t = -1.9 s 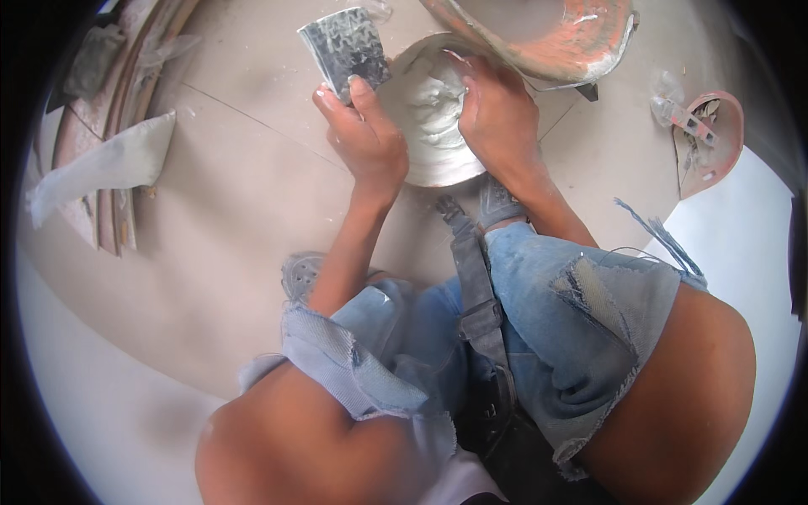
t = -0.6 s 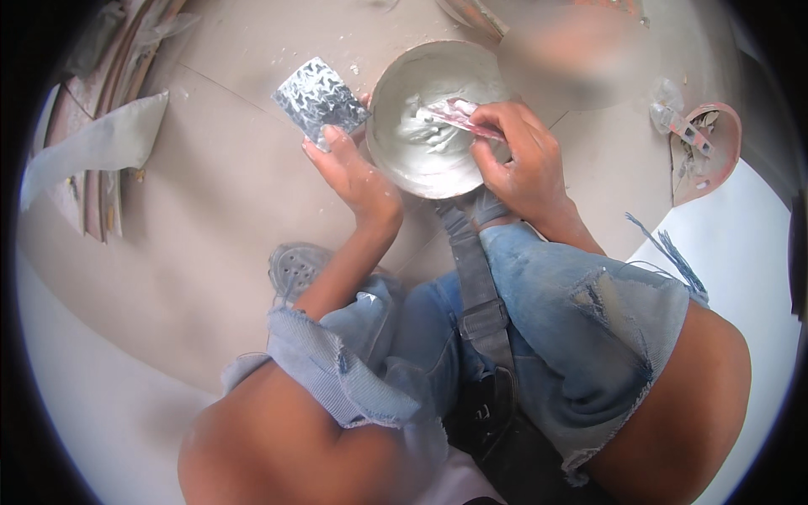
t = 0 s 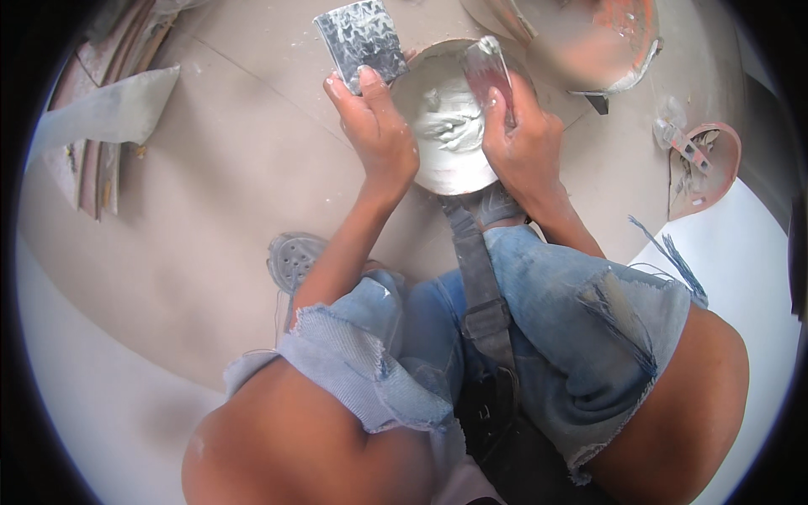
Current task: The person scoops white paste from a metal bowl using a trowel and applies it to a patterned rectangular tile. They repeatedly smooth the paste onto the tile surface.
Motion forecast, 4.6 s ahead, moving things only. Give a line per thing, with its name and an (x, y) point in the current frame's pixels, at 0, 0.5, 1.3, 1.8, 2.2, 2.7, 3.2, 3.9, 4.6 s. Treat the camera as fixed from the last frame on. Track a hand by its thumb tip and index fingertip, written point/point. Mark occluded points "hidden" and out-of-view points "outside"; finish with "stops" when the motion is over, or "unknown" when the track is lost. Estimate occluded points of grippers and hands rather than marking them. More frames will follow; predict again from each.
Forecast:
black and white patterned rectangular tile: (360, 44) (356, 32) (382, 20) (386, 20) (366, 25) (382, 18) (338, 31) outside (352, 16)
red flat scraper trowel: (489, 78) (445, 64) (407, 134) (429, 176) (472, 189) (486, 137) (486, 141) (459, 137) (452, 135)
left hand: (365, 67)/(363, 59) (351, 55)/(356, 48) (366, 36)/(383, 38) (370, 38)/(390, 39) (356, 44)/(369, 43) (386, 45)/(374, 43) (348, 54)/(349, 49) outside (353, 36)/(364, 31)
right hand: (495, 101)/(495, 66) (454, 97)/(446, 55) (449, 155)/(412, 133) (468, 183)/(436, 180) (504, 166)/(483, 171) (518, 146)/(494, 124) (498, 155)/(483, 131) (487, 153)/(481, 135) (469, 146)/(471, 128)

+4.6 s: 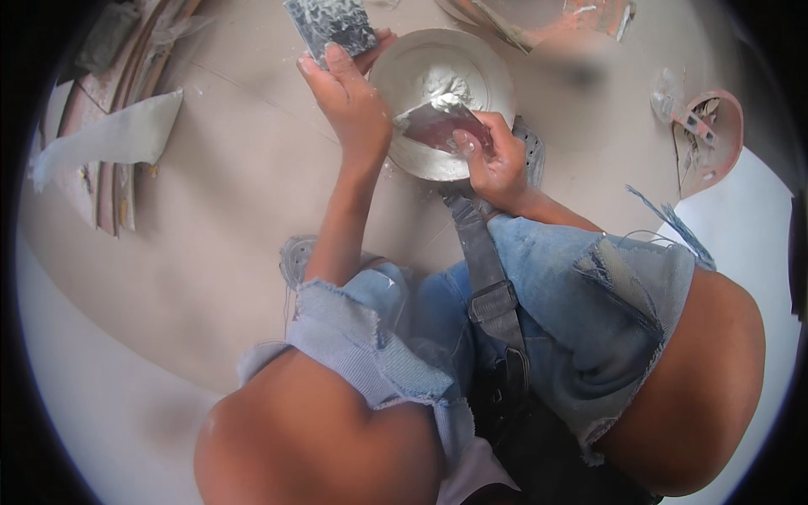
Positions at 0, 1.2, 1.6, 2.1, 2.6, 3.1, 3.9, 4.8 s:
black and white patterned rectangular tile: (331, 27) (347, 35) (348, 35) (364, 37) (373, 39) (338, 59) stops
red flat scraper trowel: (442, 128) (418, 170) (456, 164) (459, 179) (477, 171) (442, 96) hidden (466, 141)
metal bowl of white paste: (442, 105) (451, 110) (446, 115) (448, 116) (443, 118) (439, 125) stops
left hand: (333, 45)/(345, 39) (334, 57)/(358, 51) (343, 59)/(358, 50) (367, 57)/(362, 57) (376, 61)/(359, 59) (336, 84)/(349, 73) (348, 84)/(349, 77) (341, 86)/(345, 72)
right hand: (460, 137)/(460, 119) (455, 173)/(431, 166) (497, 142)/(472, 140) (494, 169)/(464, 175) (504, 147)/(475, 153) (474, 111)/(462, 91) (476, 107)/(472, 97) (459, 136)/(460, 137)

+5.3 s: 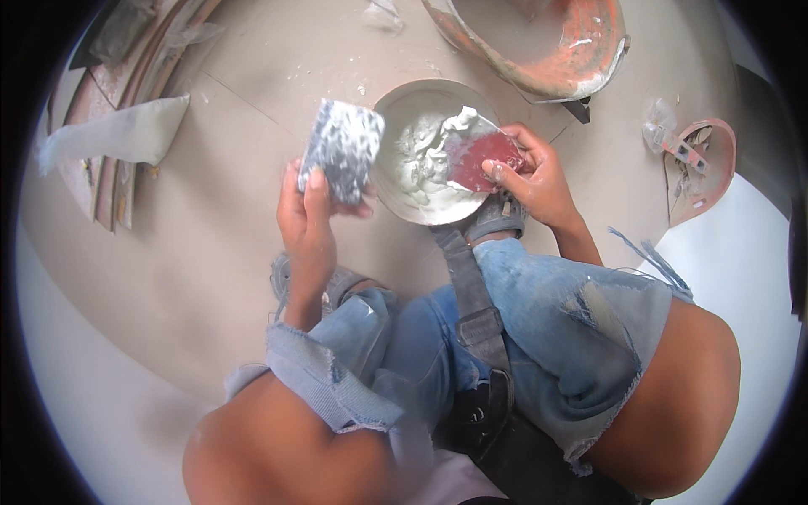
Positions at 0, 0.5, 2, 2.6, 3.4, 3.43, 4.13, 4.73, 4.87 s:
black and white patterned rectangular tile: (341, 150) (423, 200) (411, 183) (397, 168) (397, 178) (394, 172) (415, 190) (441, 200) (441, 210)
red flat scraper trowel: (481, 155) (472, 160) (480, 133) (470, 145) (464, 163) (462, 160) (466, 130) (467, 116) (461, 118)
left hand: (315, 166)/(334, 154) (408, 220)/(414, 195) (377, 204)/(411, 181) (385, 174)/(390, 177) (363, 175)/(390, 171) (360, 174)/(388, 170) (406, 190)/(411, 193) (426, 224)/(420, 206) (426, 229)/(422, 214)
right hand: (487, 165)/(488, 142) (477, 174)/(477, 152) (490, 141)/(490, 111) (489, 163)/(480, 133) (493, 190)/(472, 169) (492, 188)/(474, 164) (481, 151)/(486, 121) (486, 135)/(488, 106) (482, 139)/(485, 109)

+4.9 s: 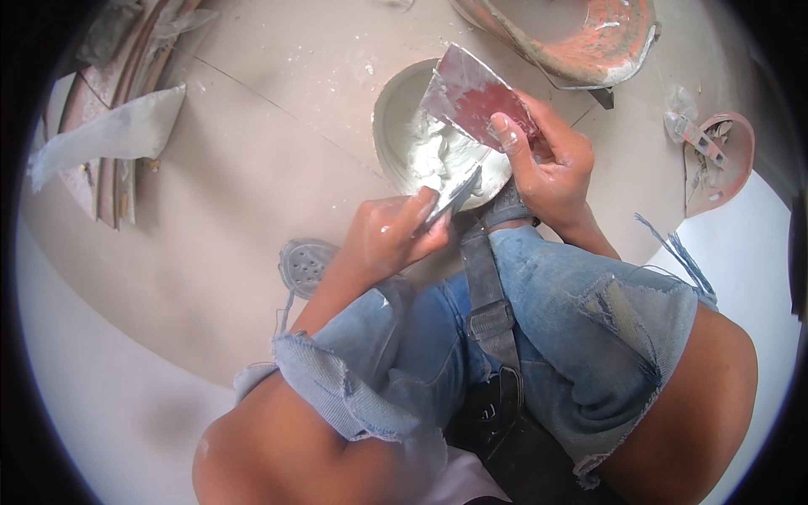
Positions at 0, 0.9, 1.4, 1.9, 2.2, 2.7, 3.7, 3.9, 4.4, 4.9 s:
black and white patterned rectangular tile: (452, 198) (453, 180) (397, 166) (393, 162) (395, 174) (378, 176) (411, 173) (427, 180) (357, 117) (356, 74)
red flat scraper trowel: (473, 100) (480, 95) (547, 122) (520, 151) (453, 165) (455, 124) (490, 141) (481, 151) (503, 142) (449, 105)
left hand: (437, 219)/(432, 203) (432, 207)/(426, 190) (376, 164)/(390, 163) (384, 167)/(388, 164) (392, 181)/(394, 180) (369, 180)/(375, 184) (385, 166)/(394, 159) (398, 169)/(407, 159) (316, 129)/(344, 114) (340, 94)/(341, 82)
right hand: (497, 123)/(500, 90) (505, 123)/(511, 89) (573, 142)/(585, 116) (552, 156)/(557, 131) (512, 166)/(469, 152) (480, 129)/(460, 97) (493, 91)/(477, 83) (475, 99)/(460, 90) (508, 109)/(508, 87) (468, 120)/(453, 99)

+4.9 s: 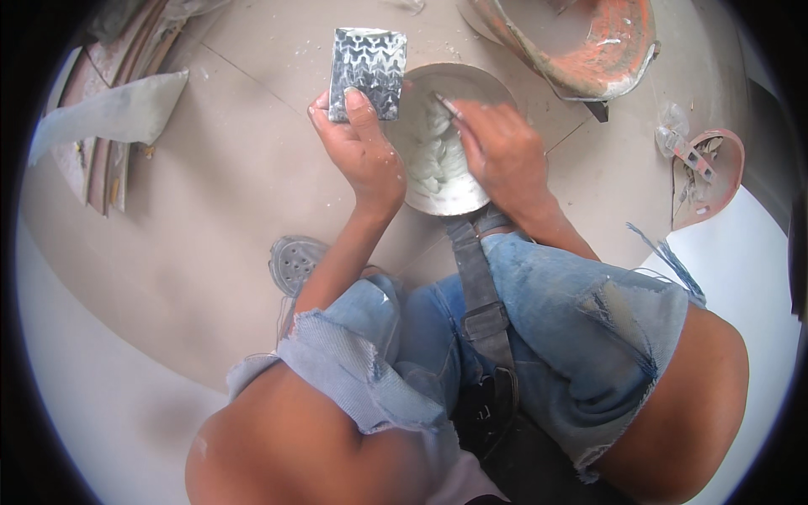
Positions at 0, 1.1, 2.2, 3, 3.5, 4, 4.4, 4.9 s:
red flat scraper trowel: (452, 111) (438, 143) (437, 134) (444, 165) (452, 119) (455, 119) (439, 145) (415, 166)
right hand: (469, 127)/(457, 106) (462, 165)/(439, 154) (459, 145)/(443, 133) (469, 160)/(442, 151) (462, 135)/(443, 117) (466, 133)/(447, 116) (448, 157)/(430, 140) (442, 166)/(423, 160)

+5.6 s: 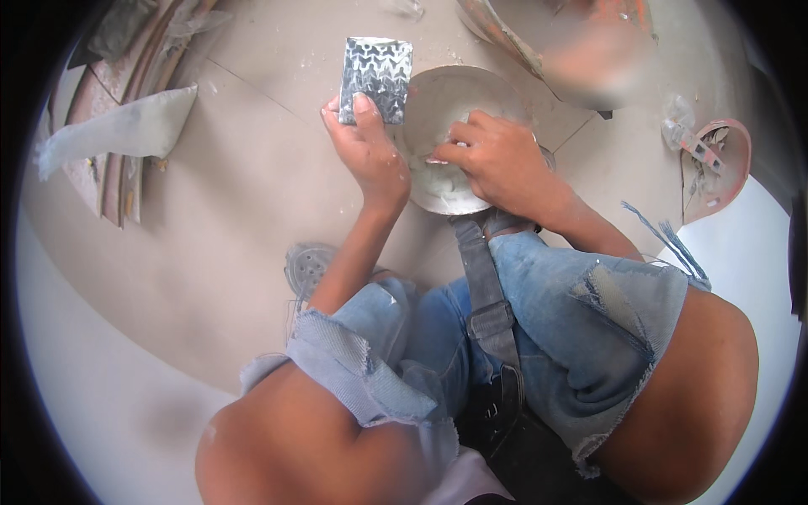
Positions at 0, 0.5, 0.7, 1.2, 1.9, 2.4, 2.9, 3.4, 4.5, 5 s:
black and white patterned rectangular tile: (375, 81) (373, 82) (372, 83) (372, 82) (376, 79) (378, 104) (379, 100) stops
red flat scraper trowel: (439, 159) (436, 157) (446, 132) (434, 168) (443, 121) (442, 99) (435, 103) (447, 143) (437, 114) (469, 116)
left hand: (357, 97)/(358, 87) (357, 99)/(357, 89) (356, 100)/(356, 90) (355, 99)/(355, 91) (361, 97)/(359, 88) (366, 128)/(361, 116) stops
right hand: (465, 156)/(440, 154) (459, 163)/(441, 157) (471, 145)/(446, 136) (458, 170)/(435, 170) (463, 138)/(441, 125) (460, 122)/(450, 103) (456, 128)/(435, 120) (453, 180)/(449, 169) (457, 130)/(437, 111) (472, 130)/(469, 117)

